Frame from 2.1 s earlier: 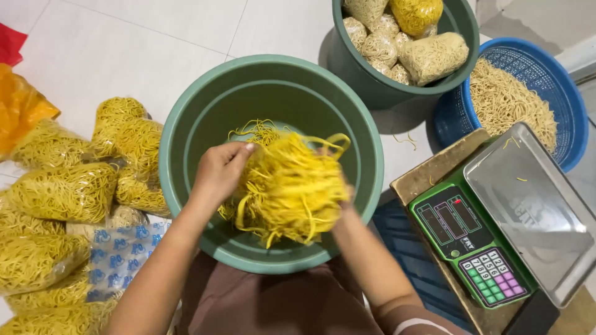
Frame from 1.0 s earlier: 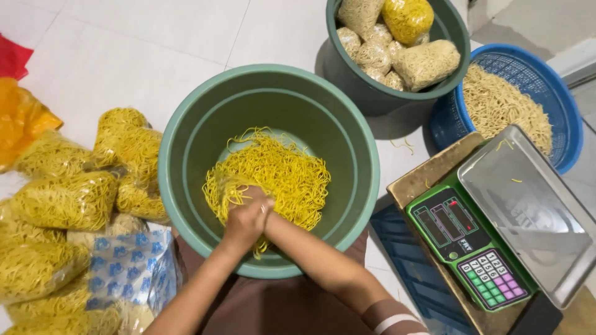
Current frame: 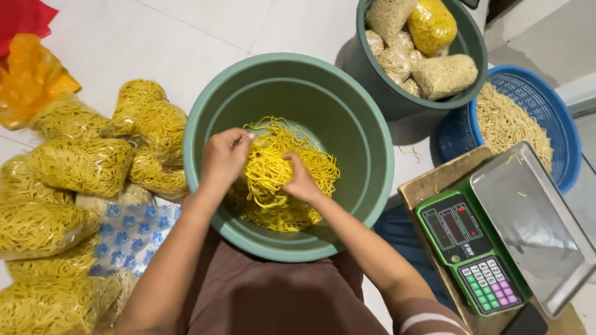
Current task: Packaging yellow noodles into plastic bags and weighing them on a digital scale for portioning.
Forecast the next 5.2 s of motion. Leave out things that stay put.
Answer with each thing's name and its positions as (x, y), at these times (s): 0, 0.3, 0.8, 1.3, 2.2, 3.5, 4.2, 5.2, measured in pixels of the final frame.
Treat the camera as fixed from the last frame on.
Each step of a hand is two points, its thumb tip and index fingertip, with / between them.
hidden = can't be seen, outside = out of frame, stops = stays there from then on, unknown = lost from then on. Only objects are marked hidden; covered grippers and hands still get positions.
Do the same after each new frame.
clear plastic bag of yellow noodles: (264, 173) (281, 162) (288, 150) (259, 169) (264, 173) (255, 180) (255, 172) (232, 186)
left hand: (249, 138)/(253, 138) (286, 135)/(293, 129) (290, 120)/(293, 114) (312, 186)/(313, 187) (244, 151)/(249, 150) (267, 171)/(266, 169) (270, 179)/(277, 170) (210, 204)/(218, 178)
right hand: (280, 194)/(281, 158) (299, 168)/(324, 117) (295, 176)/(330, 132) (272, 177)/(269, 169) (281, 195)/(290, 154) (256, 196)/(256, 198) (289, 178)/(293, 161) (311, 164)/(318, 158)

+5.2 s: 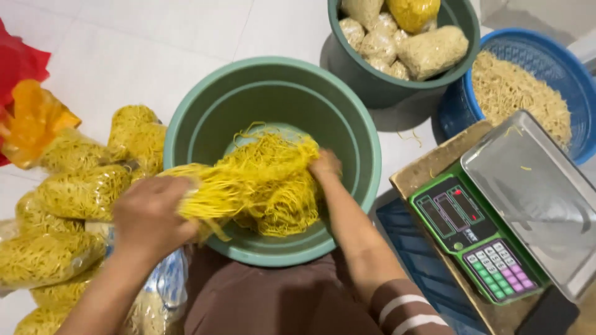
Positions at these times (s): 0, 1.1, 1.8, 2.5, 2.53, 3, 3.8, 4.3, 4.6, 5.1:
clear plastic bag of yellow noodles: (207, 194) (181, 198) (224, 182) (262, 195) (261, 195) (258, 201) (265, 211) (268, 210) (261, 192) (277, 197)
left hand: (188, 213)/(191, 188) (153, 205)/(136, 186) (230, 182)/(205, 162) (251, 207)/(247, 179) (251, 212)/(248, 178) (239, 191)/(241, 185) (257, 190)/(264, 178) (270, 179)/(278, 174) (256, 149)/(261, 150) (263, 161)/(270, 162)
right hand: (306, 161)/(313, 155) (301, 151)/(295, 148) (268, 218)/(261, 120) (274, 211)/(288, 190) (275, 208)/(289, 187) (274, 222)/(275, 195) (273, 213)/(268, 203) (266, 201)/(264, 202) (274, 192)/(272, 175) (300, 210)/(295, 174)

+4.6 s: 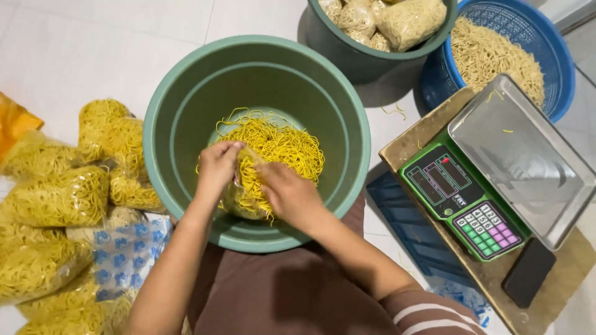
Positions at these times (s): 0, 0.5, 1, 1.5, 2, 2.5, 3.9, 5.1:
clear plastic bag of yellow noodles: (248, 188) (265, 192) (262, 204) (260, 201) (259, 197) (268, 215) (536, 131) (536, 131)
left hand: (237, 145)/(243, 145) (247, 157)/(253, 157) (278, 184)/(283, 182) (254, 164)/(258, 162) (239, 172)/(238, 166) (248, 204)/(263, 192) (310, 124)/(308, 122) (256, 183)/(260, 179)
right hand: (262, 187)/(257, 170) (290, 202)/(281, 167) (262, 205)/(256, 197) (267, 196)/(260, 187) (293, 187)/(301, 195) (332, 182)/(331, 188) (472, 201)/(466, 188) (413, 261)/(408, 264)

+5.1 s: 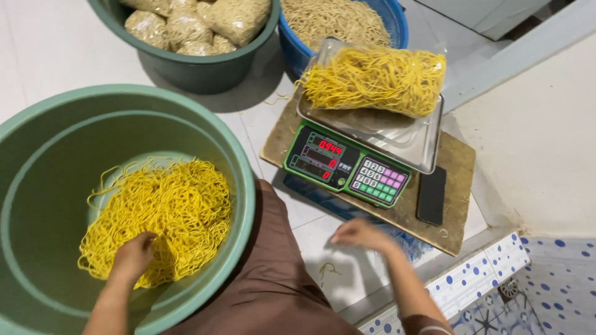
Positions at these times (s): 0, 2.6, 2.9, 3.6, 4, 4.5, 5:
handful of loose yellow noodles: hidden hidden hidden (179, 186) (28, 122) (58, 176) (77, 210)
right hand: (332, 240)/(331, 244) (271, 261)/(289, 234) (251, 241)/(251, 211) (178, 201)/(180, 211) outside unknown

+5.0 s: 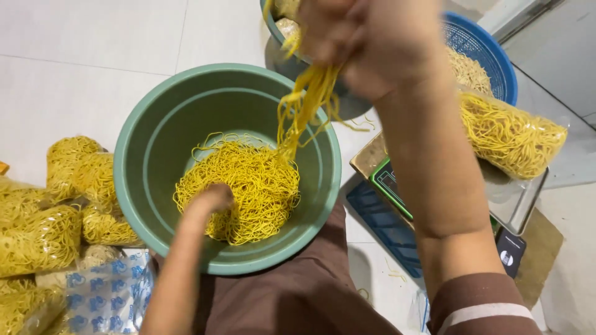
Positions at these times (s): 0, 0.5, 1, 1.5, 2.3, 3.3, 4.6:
handful of loose yellow noodles: (255, 149) (240, 172) (225, 142) (222, 154) (267, 186) (496, 184) (489, 178)
left hand: (227, 202)/(228, 201) (242, 180)/(226, 115) (215, 158)/(214, 139) (224, 118)/(216, 125) (274, 225)/(281, 214) (243, 239)/(239, 240) (242, 240)/(238, 239)

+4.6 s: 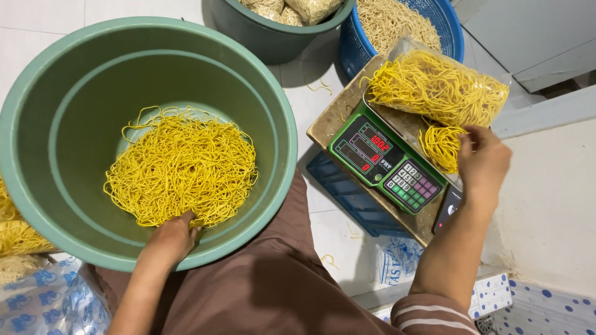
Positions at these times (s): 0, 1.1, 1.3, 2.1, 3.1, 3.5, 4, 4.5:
left hand: (197, 230)/(193, 229) (196, 229)/(193, 225) (197, 228)/(194, 222) (197, 229)/(193, 220) (428, 130)/(413, 128) (419, 125)/(414, 131) (419, 128)/(416, 129) (521, 114)/(505, 119)
right hand: (463, 135)/(464, 127) (543, 99)/(538, 102) (575, 78)/(571, 81) (472, 141)/(479, 142) (458, 140)/(458, 134) (461, 140)/(466, 131) (473, 139)/(476, 130) (466, 135)/(500, 117)

